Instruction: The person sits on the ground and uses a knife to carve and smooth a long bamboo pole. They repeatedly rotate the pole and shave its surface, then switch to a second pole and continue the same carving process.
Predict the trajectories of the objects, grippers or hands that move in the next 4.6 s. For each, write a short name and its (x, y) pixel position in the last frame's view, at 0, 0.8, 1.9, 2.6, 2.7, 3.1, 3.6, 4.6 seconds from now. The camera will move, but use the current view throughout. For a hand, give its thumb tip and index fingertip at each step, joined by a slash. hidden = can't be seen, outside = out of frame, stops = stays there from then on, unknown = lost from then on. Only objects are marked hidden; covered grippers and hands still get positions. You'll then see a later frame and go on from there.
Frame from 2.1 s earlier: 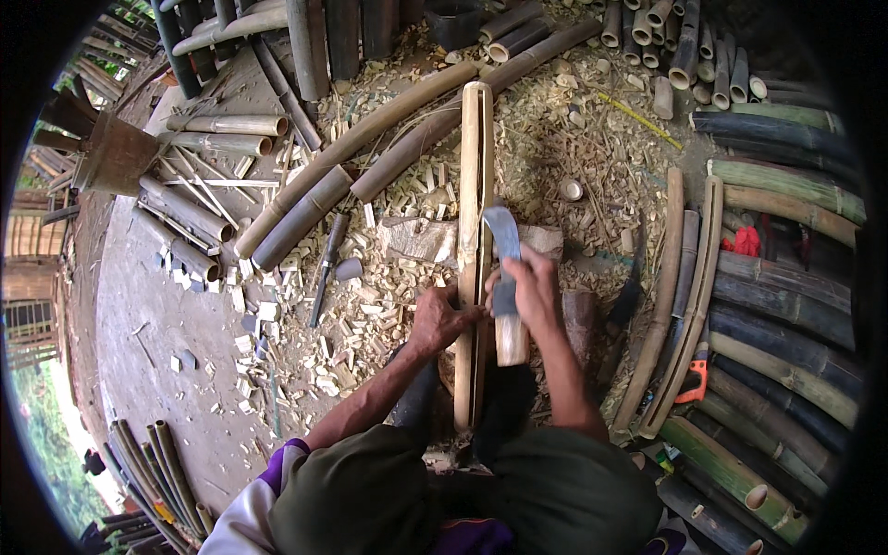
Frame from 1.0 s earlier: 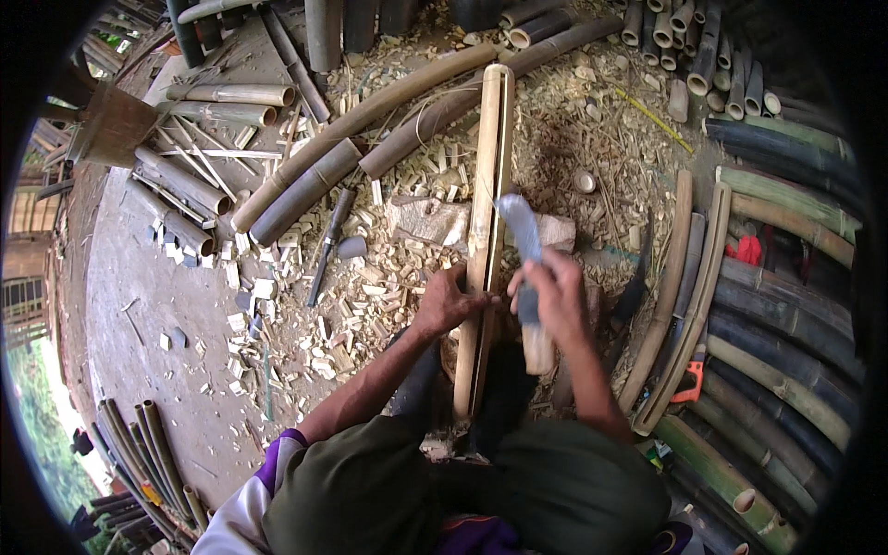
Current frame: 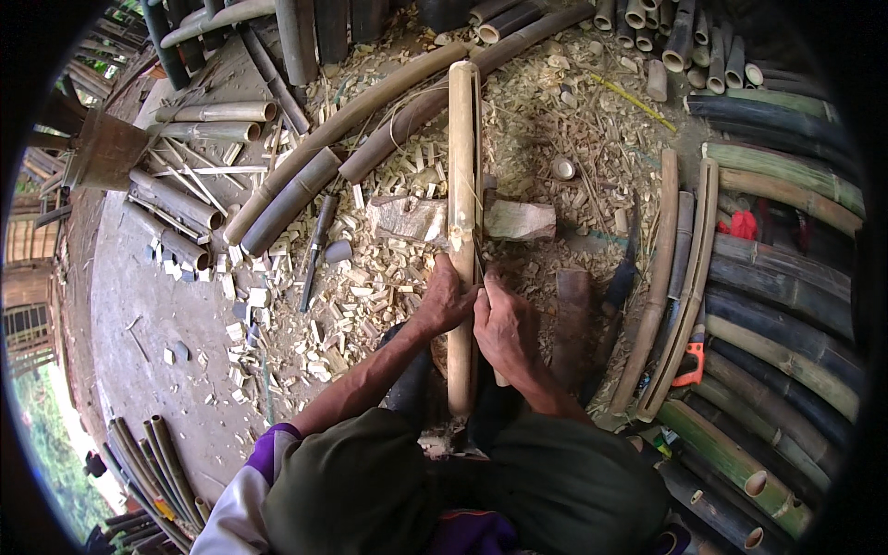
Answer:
pale slotted bamboo pole: (462, 236) (464, 241) (460, 241) (461, 245) (462, 244) (460, 244) (465, 248) (464, 175)
curved knife with wooden handle: (488, 305) (503, 172) (495, 307) (502, 316) (498, 309) (490, 254) (502, 306) (585, 260)
left hand: (481, 286)/(452, 268) (481, 289)/(454, 272) (484, 291)/(451, 273) (485, 298)/(449, 280) (485, 298)/(448, 280) (479, 293)/(449, 274) (474, 305)/(470, 281) (484, 182)/(449, 165)
right hand: (481, 292)/(486, 270) (502, 144)/(500, 161) (496, 285)/(487, 288) (503, 293)/(493, 293) (501, 287)/(492, 287) (494, 228)/(486, 230) (497, 289)/(497, 297) (592, 236)/(576, 213)

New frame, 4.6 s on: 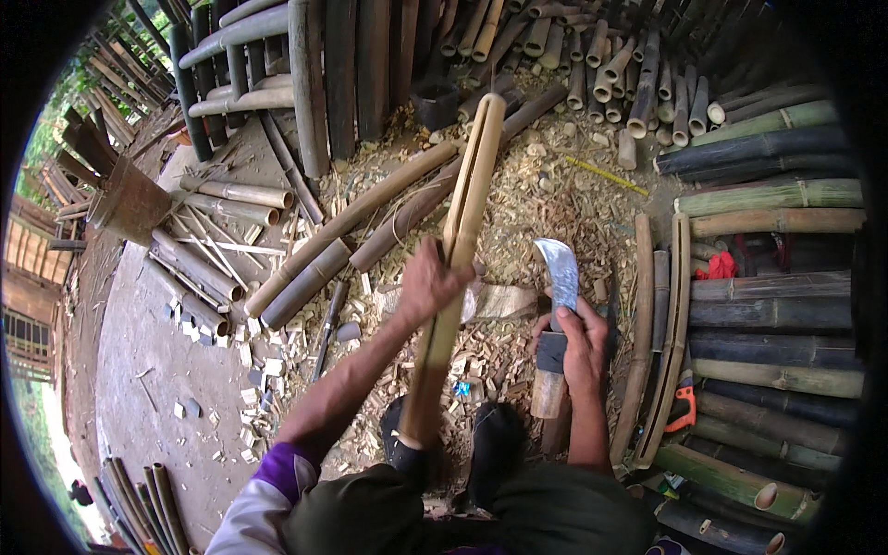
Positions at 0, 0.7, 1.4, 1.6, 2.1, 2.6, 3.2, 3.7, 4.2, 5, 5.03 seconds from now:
pale slotted bamboo pole: (454, 264) (447, 301) (455, 330) (456, 330) (456, 329) (457, 328) (456, 326) (456, 325) (462, 322) (457, 330) (458, 329)
curved knife with wooden handle: (558, 327) (574, 368) (495, 406) (495, 403) (484, 380) (494, 397) (484, 362) (486, 317) (485, 204) (492, 394) (493, 395)
left hand: (471, 268)/(441, 255) (442, 296)/(465, 294) (468, 382)/(455, 372) (468, 382)/(455, 373) (467, 381)/(461, 370) (468, 384)/(459, 372) (465, 381)/(457, 369) (467, 382)/(459, 370) (471, 385)/(465, 370) (474, 380)/(460, 361) (474, 380)/(459, 361)
right hand: (562, 306)/(548, 288) (578, 348)/(562, 329) (490, 391)/(481, 379) (492, 386)/(481, 378) (481, 359)/(474, 353) (490, 378)/(480, 373) (480, 338)/(472, 344) (481, 291)/(471, 291) (478, 182)/(473, 185) (490, 392)/(488, 367) (489, 393)/(488, 366)

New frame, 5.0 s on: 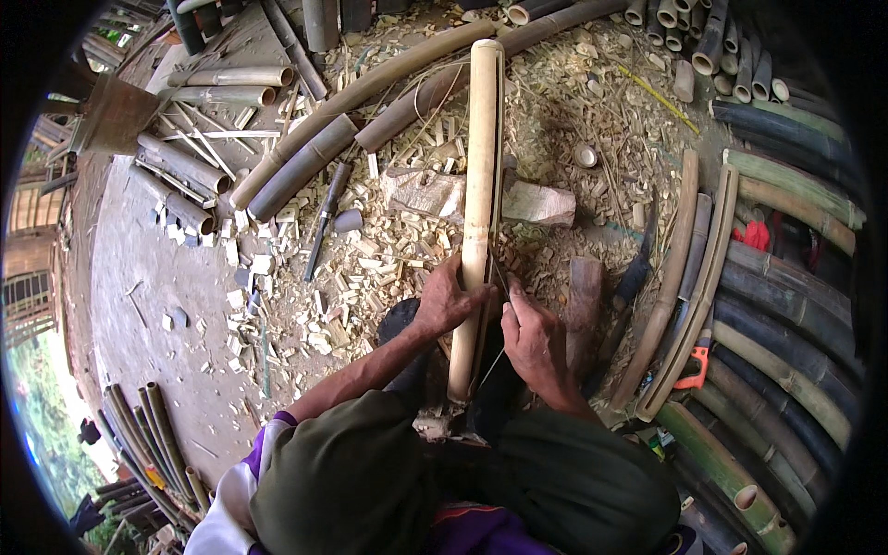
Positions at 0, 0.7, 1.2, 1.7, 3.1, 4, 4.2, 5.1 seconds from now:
curved knife with wooden handle: (513, 312) (502, 305) (505, 315) (497, 272) (517, 261) (507, 239) (510, 247) (526, 165)
left hand: (491, 290)/(475, 266) (489, 287)/(465, 272) (491, 289)/(468, 271) (484, 285)/(461, 272) (480, 302)/(480, 285) (482, 303)/(476, 283) (480, 303)/(475, 284) (485, 304)/(483, 279)
right hand: (509, 309)/(511, 278) (498, 288)/(503, 271) (499, 302)/(505, 275) (493, 250)/(495, 248) (515, 233)/(503, 235) (505, 210)/(505, 229) (503, 218)/(506, 235) (519, 141)/(516, 155)

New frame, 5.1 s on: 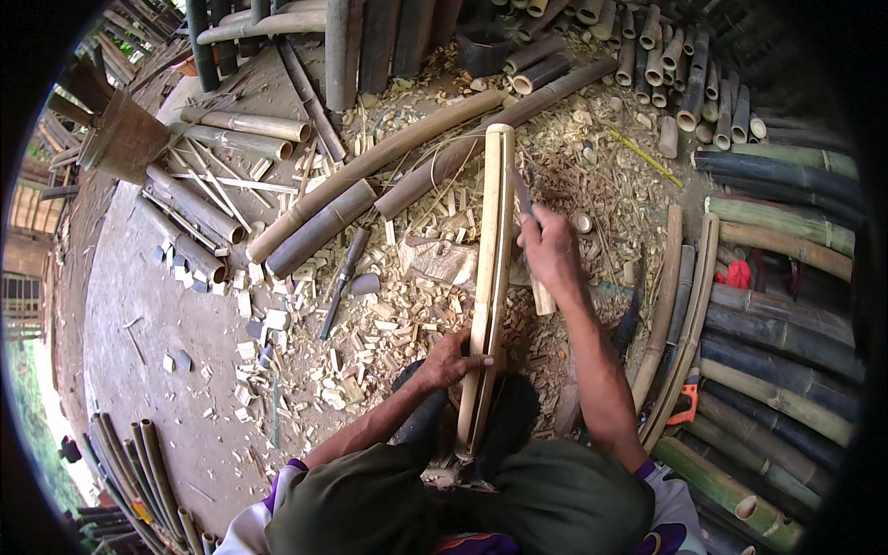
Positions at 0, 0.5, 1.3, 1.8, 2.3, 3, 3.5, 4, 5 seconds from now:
curved knife with wooden handle: (531, 236) (518, 228) (523, 369) (516, 356) (517, 312) (538, 187) (518, 267) (517, 216) (514, 376)
left hand: (492, 362)/(488, 339) (491, 360)/(484, 335) (496, 356)/(472, 326) (499, 350)/(467, 327) (493, 354)/(467, 325) (500, 362)/(479, 324) (489, 365)/(489, 340) (492, 366)/(488, 337) (490, 363)/(480, 341)
right hand: (526, 214)/(522, 226) (512, 197)/(515, 201) (524, 349)/(512, 341) (517, 335)/(508, 336) (519, 289)/(511, 293) (534, 160)/(523, 161) (517, 242)/(517, 244) (513, 187)/(515, 197) (508, 365)/(510, 367)

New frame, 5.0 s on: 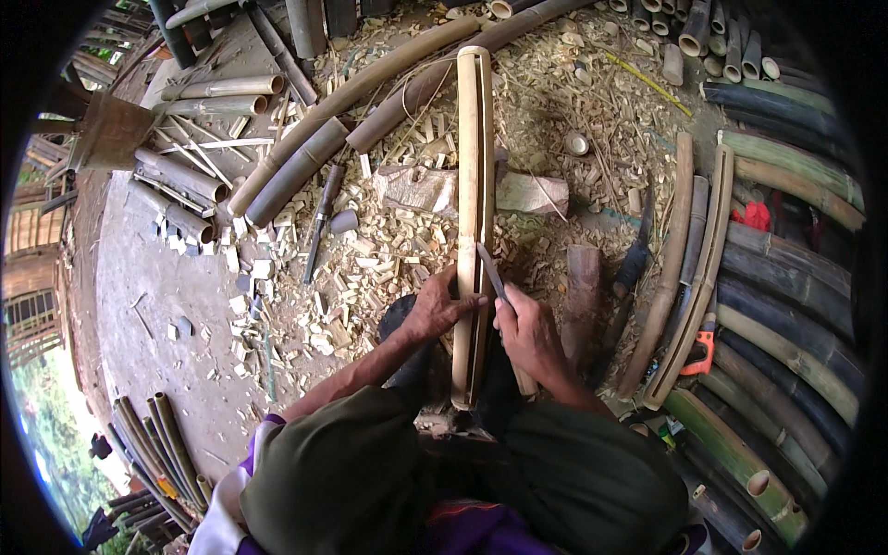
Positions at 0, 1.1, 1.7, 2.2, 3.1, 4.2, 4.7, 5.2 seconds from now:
curved knife with wooden handle: (506, 314) (510, 325) (535, 300) (509, 315) (502, 311) (510, 310) (518, 307) (541, 268)
right hand: (498, 300)/(501, 304) (508, 307)/(494, 299) (518, 277)/(510, 284) (500, 292)/(494, 291) (497, 282)/(498, 286) (497, 278)/(502, 290) (502, 276)/(500, 285) (505, 247)/(511, 264)

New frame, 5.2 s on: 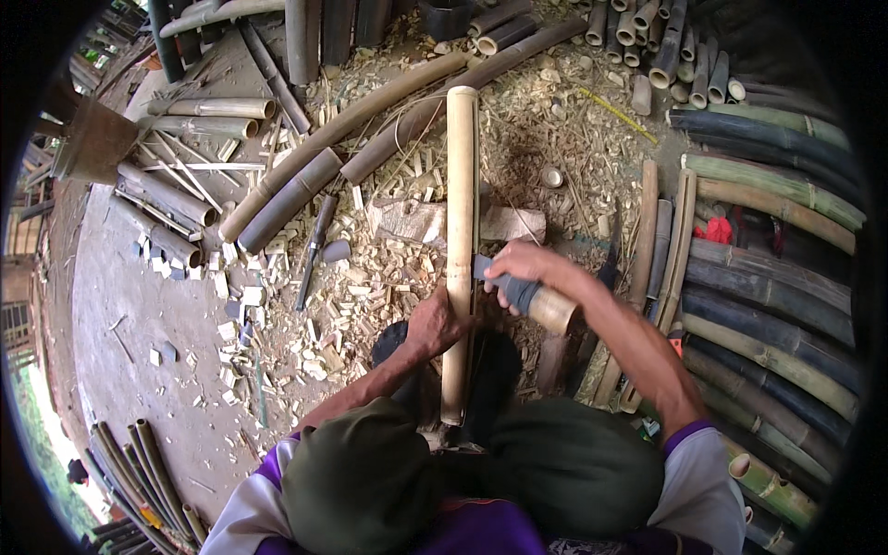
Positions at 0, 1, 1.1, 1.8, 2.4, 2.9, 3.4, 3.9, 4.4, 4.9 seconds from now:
pale slotted bamboo pole: (459, 262) (460, 265) (458, 267) (455, 267) (454, 269) (471, 212) (522, 208) (613, 341) (593, 328) (557, 274)
curved knife with wooden handle: (518, 290) (542, 321) (533, 324) (498, 334) (500, 354) (606, 308) (748, 385) (763, 507) (760, 500) (718, 424)
left hand: (477, 319)/(449, 298) (470, 304)/(467, 282) (468, 306)/(465, 284) (466, 338)/(453, 319) (470, 338)/(453, 316) (464, 319)/(459, 270) (537, 137)/(530, 81) unknown
right hand: (485, 273)/(490, 288) (545, 302)/(526, 295) (533, 303)/(515, 299) (481, 309)/(483, 315) (486, 325)/(492, 330) (607, 281)/(590, 272) (763, 364)/(749, 345) unknown

